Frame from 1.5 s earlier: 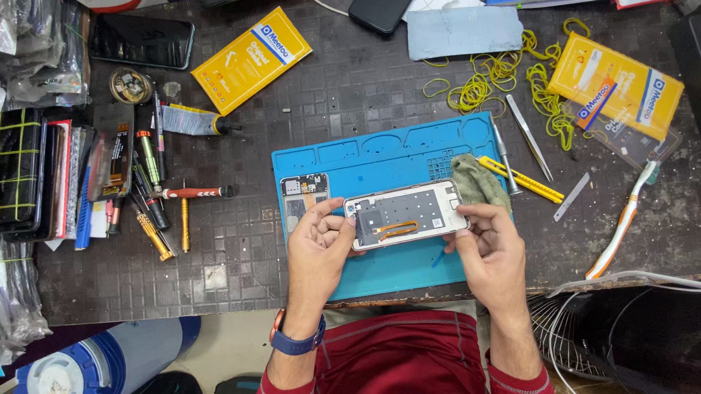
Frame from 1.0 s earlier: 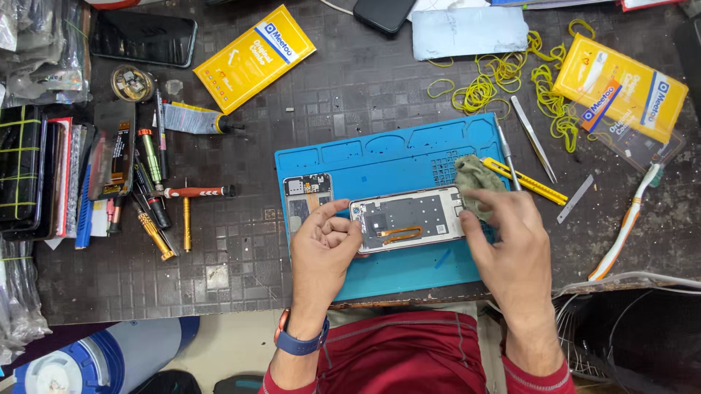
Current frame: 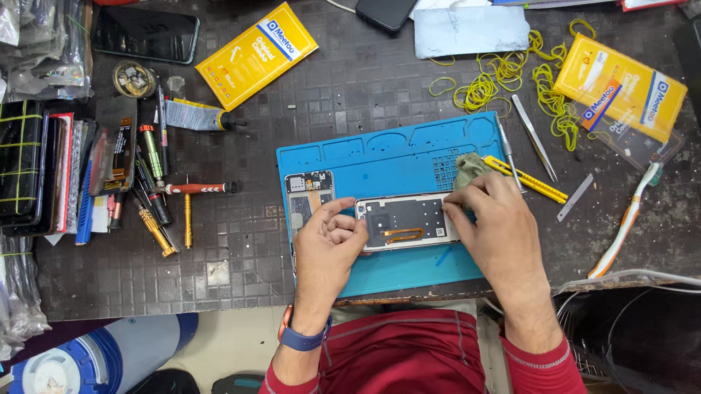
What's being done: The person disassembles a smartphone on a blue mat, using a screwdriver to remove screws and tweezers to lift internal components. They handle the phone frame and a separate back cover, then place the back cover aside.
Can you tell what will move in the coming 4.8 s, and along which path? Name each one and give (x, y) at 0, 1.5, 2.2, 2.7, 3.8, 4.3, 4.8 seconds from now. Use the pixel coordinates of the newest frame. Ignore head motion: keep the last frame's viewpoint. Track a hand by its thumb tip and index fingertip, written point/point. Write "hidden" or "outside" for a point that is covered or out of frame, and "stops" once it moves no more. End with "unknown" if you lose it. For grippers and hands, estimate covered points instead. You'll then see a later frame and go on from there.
white phone frame with orange flex cable: (412, 221) (407, 220) (410, 221) (410, 221) (413, 233) (413, 250) (417, 241)
left hand: (364, 222)/(355, 202) (360, 225)/(351, 203) (362, 224)/(353, 203) (364, 223)/(354, 201) (361, 225)/(357, 198) (371, 230)/(375, 205) (364, 222)/(365, 198)
right hand: (447, 210)/(454, 200) (453, 225)/(447, 199) (432, 211)/(436, 197) (433, 205)/(442, 200) (474, 235)/(486, 210) (446, 236)/(445, 218) (454, 231)/(449, 217)

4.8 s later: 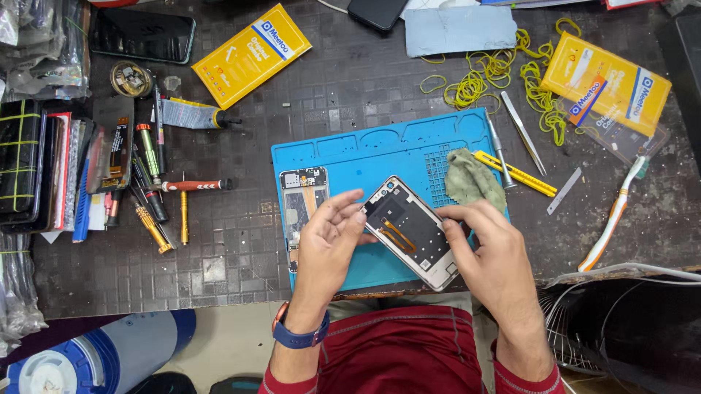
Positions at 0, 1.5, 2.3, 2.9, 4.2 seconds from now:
white phone frame with orange flex cable: (412, 233) (404, 201) (406, 202) (398, 200) (400, 201)
left hand: (360, 215)/(361, 192) (358, 225)/(348, 212) stops
right hand: (448, 222)/(443, 209) (387, 248)/(378, 227) (399, 245)/(375, 224) (407, 253)/(403, 234) (535, 156)/(543, 138)

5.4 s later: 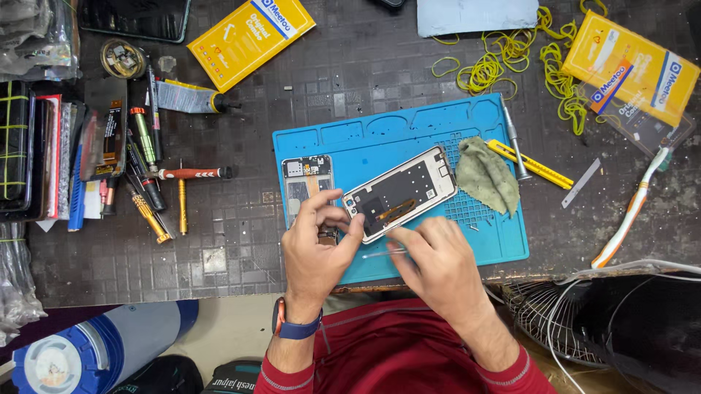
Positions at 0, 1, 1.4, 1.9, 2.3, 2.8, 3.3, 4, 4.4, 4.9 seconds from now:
metal tweezers: (403, 250) (401, 234) (417, 224) (415, 226) (409, 231) (410, 233) (411, 235) (559, 223) (564, 236) (555, 233)
left hand: (360, 219)/(338, 191) (376, 237)/(376, 217) (372, 230)/(370, 215) (369, 229)/(367, 216) (369, 232)/(368, 217) (371, 236)/(372, 224) (370, 234)/(373, 225) (372, 225)/(368, 216) stops
right hand: (395, 253)/(394, 234) (400, 231)/(397, 217) (408, 216)/(407, 198) (405, 216)/(406, 202) (398, 220)/(399, 205) (403, 224)/(400, 214) (403, 227)/(400, 213) (544, 223)/(535, 212) (529, 228)/(539, 221) (521, 226)/(529, 221)

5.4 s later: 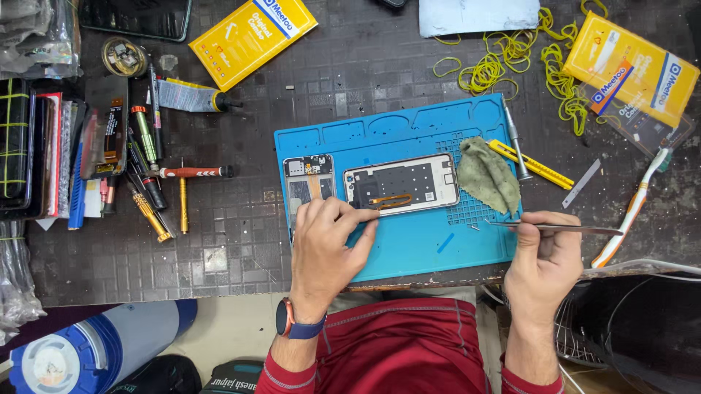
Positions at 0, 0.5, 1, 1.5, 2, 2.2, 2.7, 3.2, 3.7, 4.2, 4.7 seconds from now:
white phone frame with orange flex cable: (401, 185) (401, 186) (403, 193) (407, 199) (405, 194) (404, 195) (404, 194) (404, 194) (405, 192) stops
metal tweezers: (556, 228) (469, 221) (448, 238) (441, 260) (438, 262) (434, 265) (432, 264) (435, 261) (437, 261) (462, 215) (461, 207)
left hand: (375, 224)/(372, 215) (375, 225)/(342, 168) (374, 231)/(343, 173) (374, 233)/(359, 191) (382, 238)/(360, 199) (382, 238)/(362, 200) (381, 238)/(361, 199) (381, 237)/(360, 199) (382, 235)/(361, 196) (381, 230)/(358, 176) (383, 231)/(361, 175)
right hand: (523, 220)/(527, 221) (438, 217)/(446, 211) (422, 230)/(428, 221) (415, 243)/(420, 239) (414, 244)/(423, 246) (410, 244)/(419, 246) (410, 243)/(416, 245) (412, 241)/(419, 242) (413, 241)/(422, 243) (436, 215)/(445, 208) (435, 209)/(439, 202)

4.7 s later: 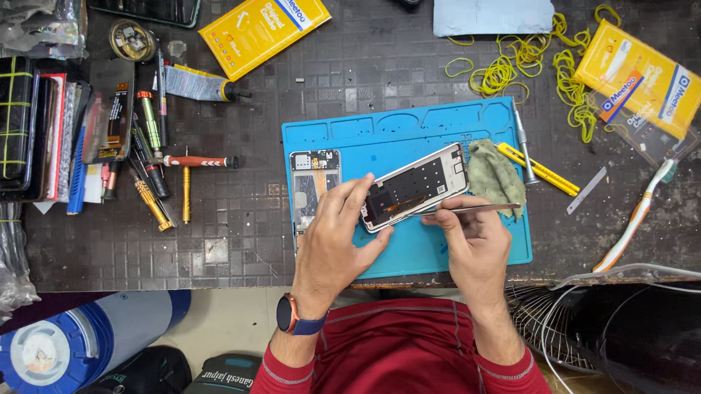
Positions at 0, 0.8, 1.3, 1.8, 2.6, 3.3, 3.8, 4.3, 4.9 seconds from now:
metal tweezers: (468, 210) (457, 223) (452, 226) (458, 215) (456, 211) (466, 231) (459, 222) stops
left hand: (389, 230)/(370, 173) (387, 231)/(365, 169) (388, 230)/(366, 169) (389, 230)/(369, 170) (393, 238)/(395, 226) stops
right hand: (442, 211)/(445, 204) (434, 225)/(439, 213) (427, 226)/(432, 215) (441, 217)/(447, 209) (439, 215)/(439, 208) (442, 233)/(448, 219) (436, 225)/(439, 216) stops

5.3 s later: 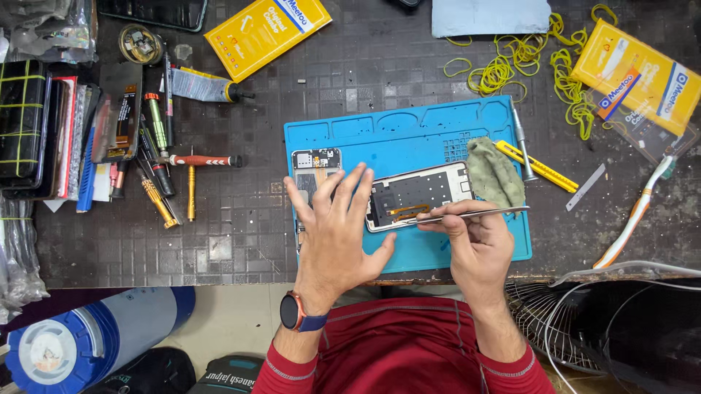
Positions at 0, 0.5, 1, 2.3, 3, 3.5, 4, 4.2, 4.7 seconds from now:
white phone frame with orange flex cable: (418, 197) (423, 205) (424, 207) (430, 212) stops
left hand: (394, 236)/(367, 172) (390, 239)/(376, 175) (386, 241)/(381, 188) (386, 239)/(384, 195) stops
right hand: (449, 216)/(451, 208) (444, 221)/(448, 214) (436, 226)/(439, 218) stops

